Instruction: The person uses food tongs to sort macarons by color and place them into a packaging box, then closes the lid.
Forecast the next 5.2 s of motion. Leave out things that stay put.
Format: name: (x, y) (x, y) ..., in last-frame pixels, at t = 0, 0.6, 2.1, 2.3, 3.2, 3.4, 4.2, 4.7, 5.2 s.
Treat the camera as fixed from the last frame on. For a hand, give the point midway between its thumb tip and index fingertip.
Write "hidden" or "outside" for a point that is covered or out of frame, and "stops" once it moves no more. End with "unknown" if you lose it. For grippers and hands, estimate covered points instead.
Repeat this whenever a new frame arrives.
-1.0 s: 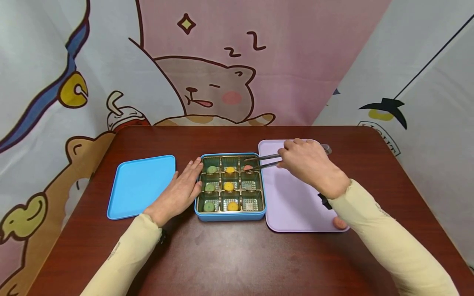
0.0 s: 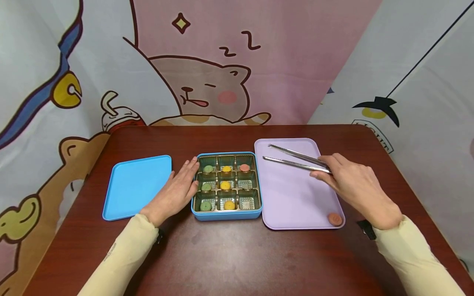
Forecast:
metal food tongs: (310, 164) (329, 169) (359, 187) (360, 188) (359, 187) (358, 189) (359, 190) (358, 190) (354, 188)
right hand: (322, 171) (342, 178) (374, 193) (376, 194) (373, 195) (371, 196) (372, 198) (372, 198) (368, 197)

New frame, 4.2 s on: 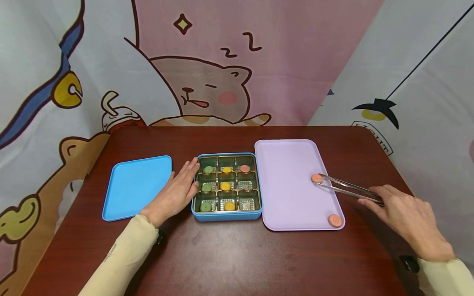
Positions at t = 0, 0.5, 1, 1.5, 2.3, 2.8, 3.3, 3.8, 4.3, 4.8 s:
metal food tongs: (358, 192) (358, 191) (354, 190) (346, 188) (328, 184) (318, 182) (311, 182) (304, 182) (298, 180) (295, 178)
pink macaron: (317, 178) (316, 178) (311, 177) (303, 175) (281, 173) (270, 174) (263, 175) (254, 178) (249, 179) (247, 179)
right hand: (372, 199) (372, 199) (368, 198) (359, 196) (337, 190) (328, 188) (321, 187) (309, 184) (304, 183) (299, 181)

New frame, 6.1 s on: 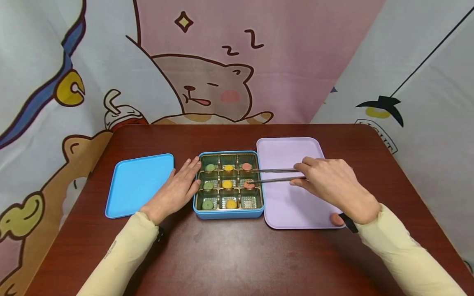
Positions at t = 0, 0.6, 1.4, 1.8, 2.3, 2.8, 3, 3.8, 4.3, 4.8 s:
metal food tongs: (295, 174) (322, 187) (363, 201) (377, 210) (388, 221) (396, 226) (396, 226) (366, 206) (356, 201) (357, 203)
pink macaron: (337, 219) (337, 219) (337, 219) (337, 219) (337, 219) (337, 219) (339, 219) (314, 201) (305, 197) (305, 198)
right hand: (301, 178) (328, 192) (374, 209) (388, 218) (400, 228) (410, 233) (408, 233) (375, 211) (364, 207) (366, 208)

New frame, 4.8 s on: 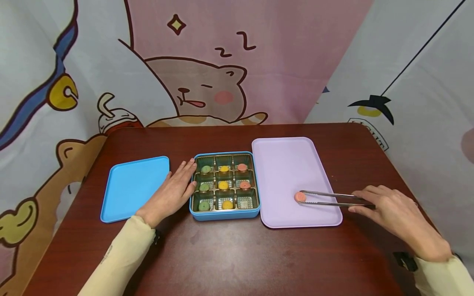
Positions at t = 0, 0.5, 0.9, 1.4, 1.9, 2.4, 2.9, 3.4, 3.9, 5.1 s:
metal food tongs: (351, 200) (349, 198) (343, 194) (335, 191) (328, 189) (321, 188) (312, 188) (303, 188) (298, 189) (289, 185)
pink macaron: (300, 197) (298, 194) (292, 191) (283, 188) (276, 187) (268, 188) (259, 190) (252, 194) (248, 197) (243, 200)
right hand: (359, 204) (358, 203) (350, 198) (339, 195) (333, 192) (327, 191) (318, 190) (309, 191) (303, 192) (293, 189)

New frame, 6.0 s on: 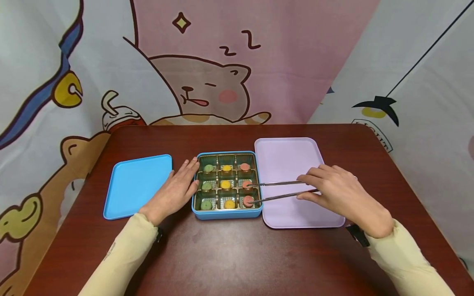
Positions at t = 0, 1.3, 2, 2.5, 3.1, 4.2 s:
metal food tongs: (300, 187) (352, 184) (371, 187) (376, 191) (379, 195) (385, 200)
right hand: (304, 191) (358, 189) (378, 192) (385, 196) (388, 199) (332, 186)

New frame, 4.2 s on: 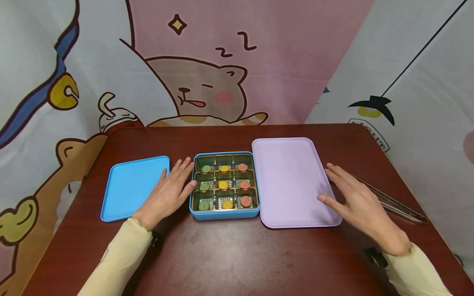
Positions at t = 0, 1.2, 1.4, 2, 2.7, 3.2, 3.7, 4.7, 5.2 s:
blue square box lid: (136, 188) (136, 188) (136, 188) (136, 188) (136, 188) (135, 189) (133, 187) (156, 158) (190, 146)
left hand: (199, 173) (148, 177) (134, 179) (118, 182) (111, 191) (105, 190) (102, 177) (116, 148) (151, 136)
right hand: (328, 185) (264, 195) unknown

